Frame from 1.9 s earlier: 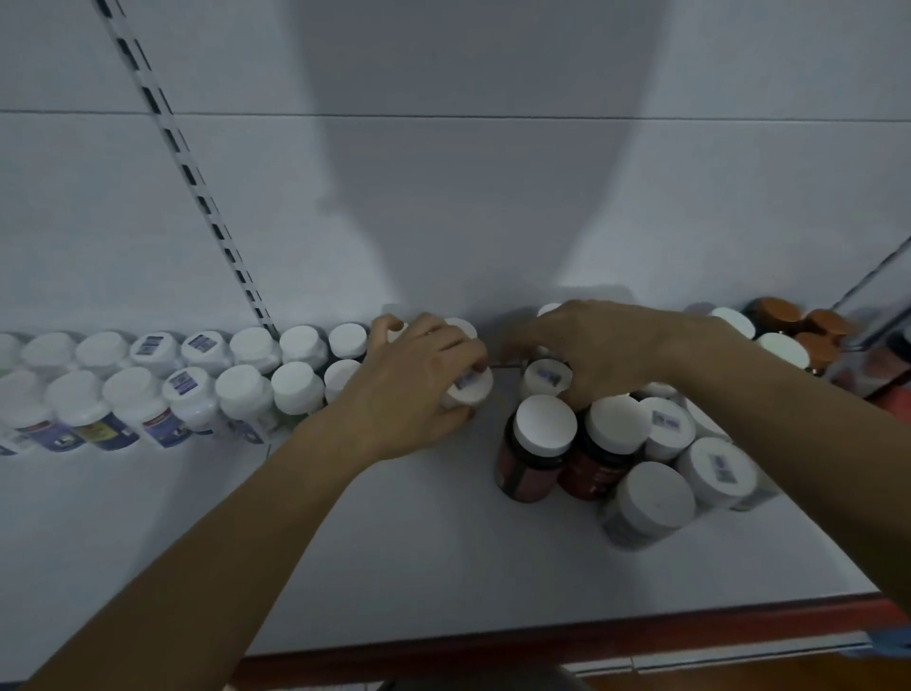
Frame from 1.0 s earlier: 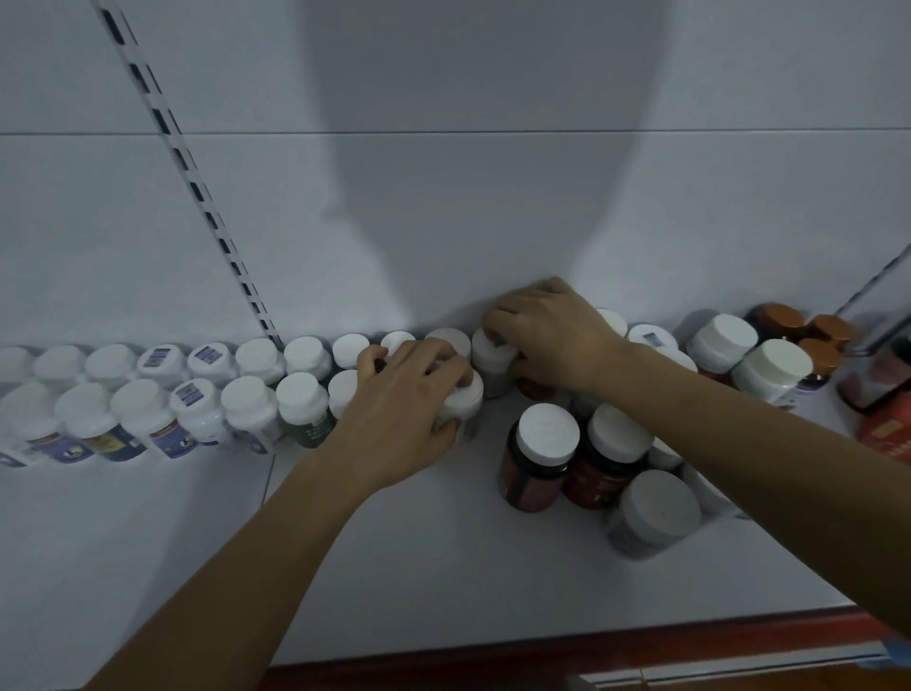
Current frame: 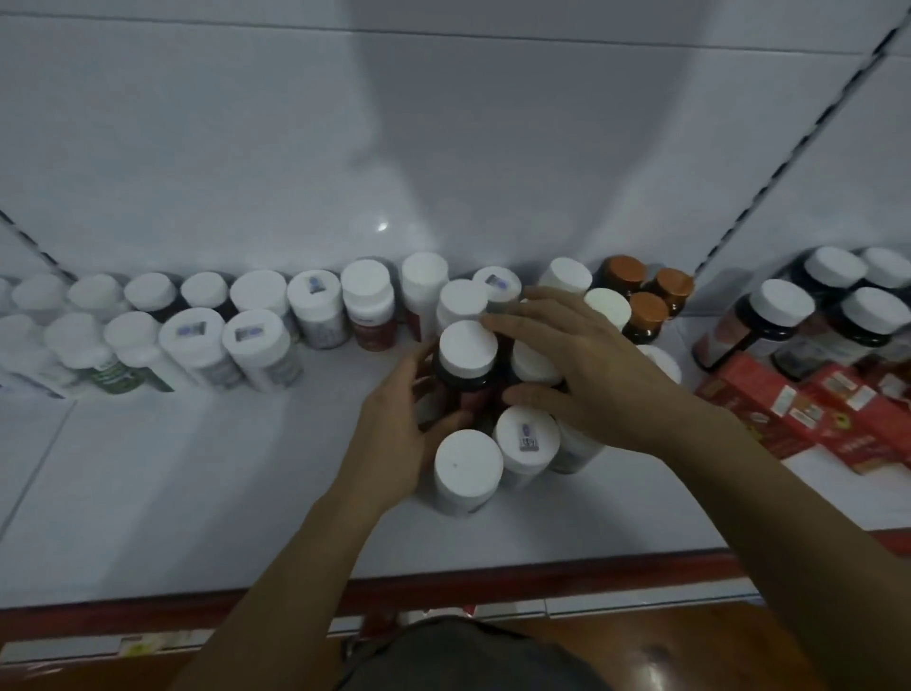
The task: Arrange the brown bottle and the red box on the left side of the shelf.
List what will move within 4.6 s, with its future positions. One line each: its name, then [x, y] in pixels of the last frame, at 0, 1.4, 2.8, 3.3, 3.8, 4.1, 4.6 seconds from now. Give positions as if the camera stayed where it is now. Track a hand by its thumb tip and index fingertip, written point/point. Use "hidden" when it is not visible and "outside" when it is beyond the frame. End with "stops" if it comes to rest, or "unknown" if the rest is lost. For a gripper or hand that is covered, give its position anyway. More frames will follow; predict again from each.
dark brown bottle with white cap and red label: [465, 368] [457, 388] [496, 381] [457, 397] stops
dark brown bottle with white cap and red label: [532, 373] [549, 387] stops
white bottle with plain cap: [465, 470] [327, 382] [316, 340] stops
white bottle with barcode on cap: [525, 443] [366, 309] [368, 300] stops
white bottle with gold-trimmed label: hidden hidden [586, 434] [616, 448] [612, 375] [343, 375] [312, 403]
white bottle with gold-trimmed label and barcode cap: hidden hidden hidden [668, 386] [677, 311] [484, 257] [382, 345]
left hand: [475, 413]/[452, 341] [326, 403]/[315, 376] [512, 375]/[531, 350] [587, 472]/[643, 418] [578, 368]/[559, 306] [371, 372]/[338, 318] [353, 426]/[332, 361]
right hand: [504, 393]/[490, 318] [357, 306]/[349, 266] [612, 322]/[604, 311] [648, 408]/[672, 376] [684, 287]/[711, 264] [500, 237]/[525, 203] [370, 349]/[379, 311]

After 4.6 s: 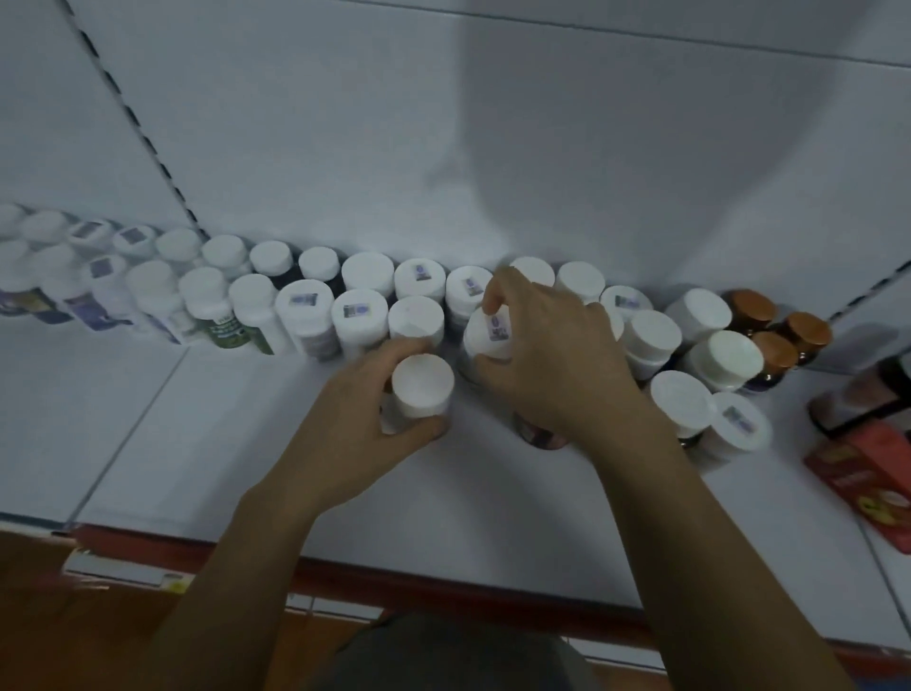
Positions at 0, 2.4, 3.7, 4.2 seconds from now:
dark brown bottle with white cap and red label: [541, 427] outside outside outside
white bottle with red label: hidden outside hidden [885, 382]
white bottle with gold-trimmed label: [419, 392] hidden [558, 450] [493, 423]
white bottle with barcode on cap: [623, 305] [623, 305] [623, 305] [604, 340]
left hand: [448, 422]/[438, 353] outside [603, 350]/[581, 315] [472, 431]/[525, 384]
right hand: [477, 348]/[493, 311] outside [795, 357]/[772, 330] [604, 313]/[614, 293]

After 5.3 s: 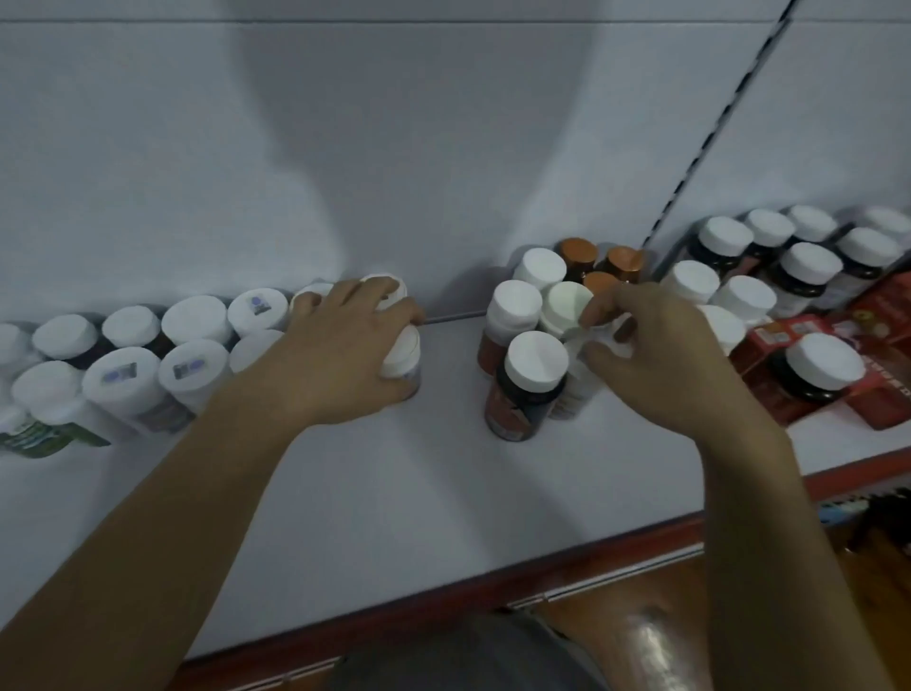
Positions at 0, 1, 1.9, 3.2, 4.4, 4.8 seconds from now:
dark brown bottle with white cap and red label: [525, 385] [525, 385] [533, 383] [493, 409] [442, 421] [453, 417]
white bottle with cream cap and red label: [565, 309] hidden [569, 316] [616, 359] stops
white bottle with red label: [508, 323] [508, 323] [519, 303] [484, 353] [463, 323] [446, 322]
white bottle with red label: [538, 271] [538, 271] [538, 271] [504, 288] [493, 263] [493, 263]
white bottle with gold-trimmed label: [400, 362] [393, 356] [395, 342] stops
white bottle with barcode on cap: [584, 370] [424, 296] stops
left hand: [409, 374]/[423, 311] [391, 377]/[387, 305] [573, 376]/[546, 300] [543, 421]/[506, 340] [467, 426]/[445, 352] [475, 429]/[460, 362]
right hand: [587, 349]/[585, 327] [422, 302]/[443, 273] [565, 337]/[568, 294] [516, 279]/[479, 246] [457, 333]/[451, 292] [455, 336]/[454, 310]

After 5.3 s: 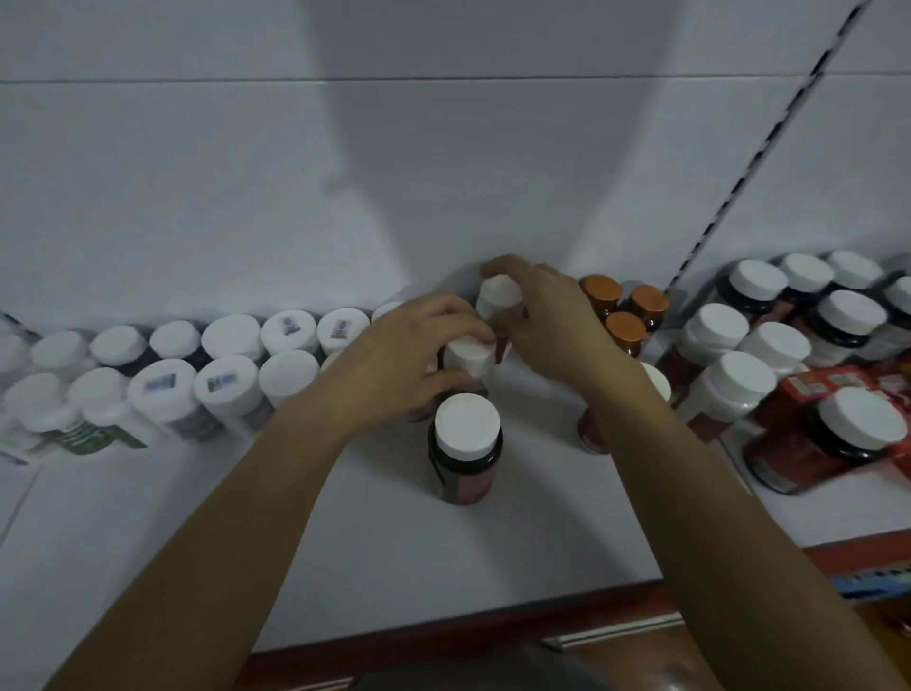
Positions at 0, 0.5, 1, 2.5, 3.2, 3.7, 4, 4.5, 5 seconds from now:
small brown bottle with orange cap: [623, 336] [623, 336] [623, 336] [623, 336] [623, 336] [623, 336] [623, 336] [620, 362] [614, 364]
small brown bottle with orange cap: [643, 309] [643, 309] [643, 309] [643, 309] [643, 309] [643, 309] [643, 309] [650, 322] [655, 331]
white bottle with cream cap and red label: [626, 406] [626, 406] [626, 406] [626, 406] [667, 403] [606, 352] [635, 336] stops
white bottle with red label: [500, 311] [510, 325] [540, 300] stops
white bottle with red label: [726, 395] [726, 395] [791, 390] [534, 354] [589, 346] stops
white bottle with red label: [774, 350] [784, 353] [794, 356] [560, 320] [581, 291] stops
white bottle with red label: [703, 342] [703, 342] [703, 342] [703, 342] [703, 342] [703, 342] [703, 342] [777, 260] [760, 272]
left hand: [477, 381]/[491, 340] [537, 336]/[546, 301] [787, 403]/[786, 354] [511, 352]/[525, 313] [666, 415]/[665, 384] [570, 352]/[589, 319] [624, 313]/[623, 275] [651, 365]/[656, 269] [667, 320]/[654, 265]
right hand: [498, 317]/[486, 273] [635, 312]/[619, 282] [798, 374]/[782, 324] [558, 307]/[540, 262] [745, 302]/[725, 258] [763, 295]/[744, 260] [733, 334]/[698, 290] [788, 249]/[768, 212] [771, 257]/[747, 222]

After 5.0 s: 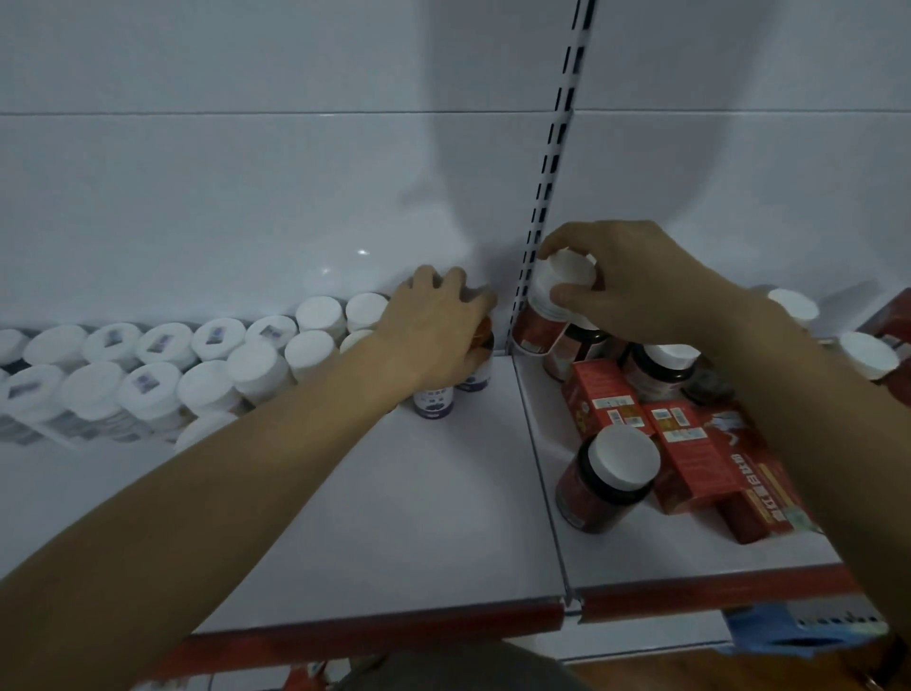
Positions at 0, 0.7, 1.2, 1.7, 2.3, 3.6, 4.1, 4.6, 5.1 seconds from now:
small brown bottle with orange cap: [434, 388] [495, 401] [486, 431] [481, 447] [481, 447] [507, 446] [316, 287] [316, 331] [316, 331]
small brown bottle with orange cap: [424, 322] [424, 322] [424, 322] [424, 322] [424, 322] [438, 429] [243, 358] [258, 382] [250, 390]
small brown bottle with orange cap: [477, 356] [455, 365] [432, 374] [432, 374] [432, 374] [432, 374] [432, 374] [432, 374] [514, 365]
white bottle with red label: [259, 370] [259, 370] [259, 370] [283, 405] [280, 386] [378, 368] stops
white bottle with red label: [320, 316] [320, 316] [320, 316] [320, 316] [315, 325] [374, 318] stops
white bottle with red label: [552, 302] [482, 268] [412, 308] [422, 317] hidden [490, 311] stops
left hand: [486, 346]/[484, 291] [503, 379]/[500, 342] [492, 404]/[494, 371] [300, 348]/[299, 319] [295, 377]/[296, 336] [450, 426]/[446, 397] [234, 351]/[240, 314] [267, 368]/[293, 337] [306, 344]/[329, 320]
right hand: [554, 288]/[539, 252] [492, 260]/[470, 221] [414, 314]/[382, 283] [432, 311]/[404, 296] [325, 318]/[291, 320] [510, 444]/[482, 440] [318, 277]/[295, 253] [372, 273]/[368, 256] [529, 369]/[548, 339]

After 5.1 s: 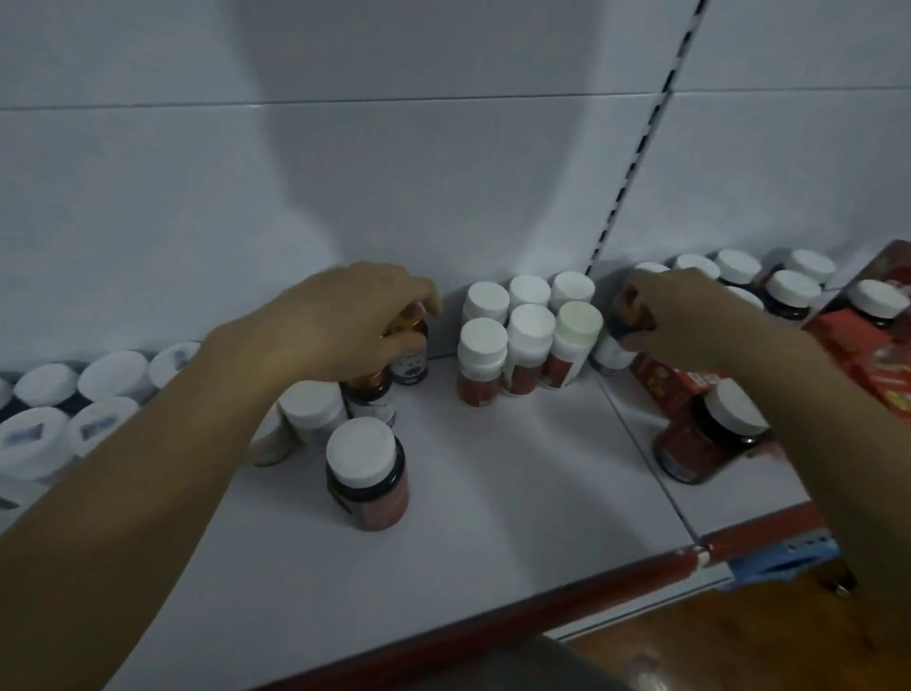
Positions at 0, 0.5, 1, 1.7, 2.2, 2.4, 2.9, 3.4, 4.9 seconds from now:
dark brown bottle with white cap and red label: [712, 430] [712, 430] [712, 430] [712, 430] [712, 430] [712, 430] [729, 426] [698, 403] [624, 410]
dark brown bottle with white cap and red label: [367, 473] [367, 473] [367, 473] [367, 473] [367, 473] [383, 482] [622, 406] [626, 394] [516, 414]
small brown bottle with orange cap: [621, 338] [429, 332] [414, 371] stops
white bottle with cream cap and red label: [571, 343] [571, 343] [571, 343] [557, 342] [546, 352] [550, 344] stops
white bottle with red label: [571, 291] [571, 291] [571, 291] [548, 293] [537, 295] stops
left hand: [424, 339]/[438, 313] [384, 404]/[374, 347] [384, 386]/[378, 336] [419, 382]/[423, 320] [440, 409]/[423, 372] [417, 501]/[429, 440] [638, 407]/[649, 365] [657, 436]/[640, 356] [577, 442]/[515, 395]
right hand: [623, 342]/[637, 311] [431, 339]/[436, 293] [423, 345]/[434, 307] [544, 310]/[550, 285] [547, 304]/[563, 269] [529, 353]/[532, 308] [736, 446]/[696, 375] [712, 428]/[697, 355] [648, 440]/[619, 363]

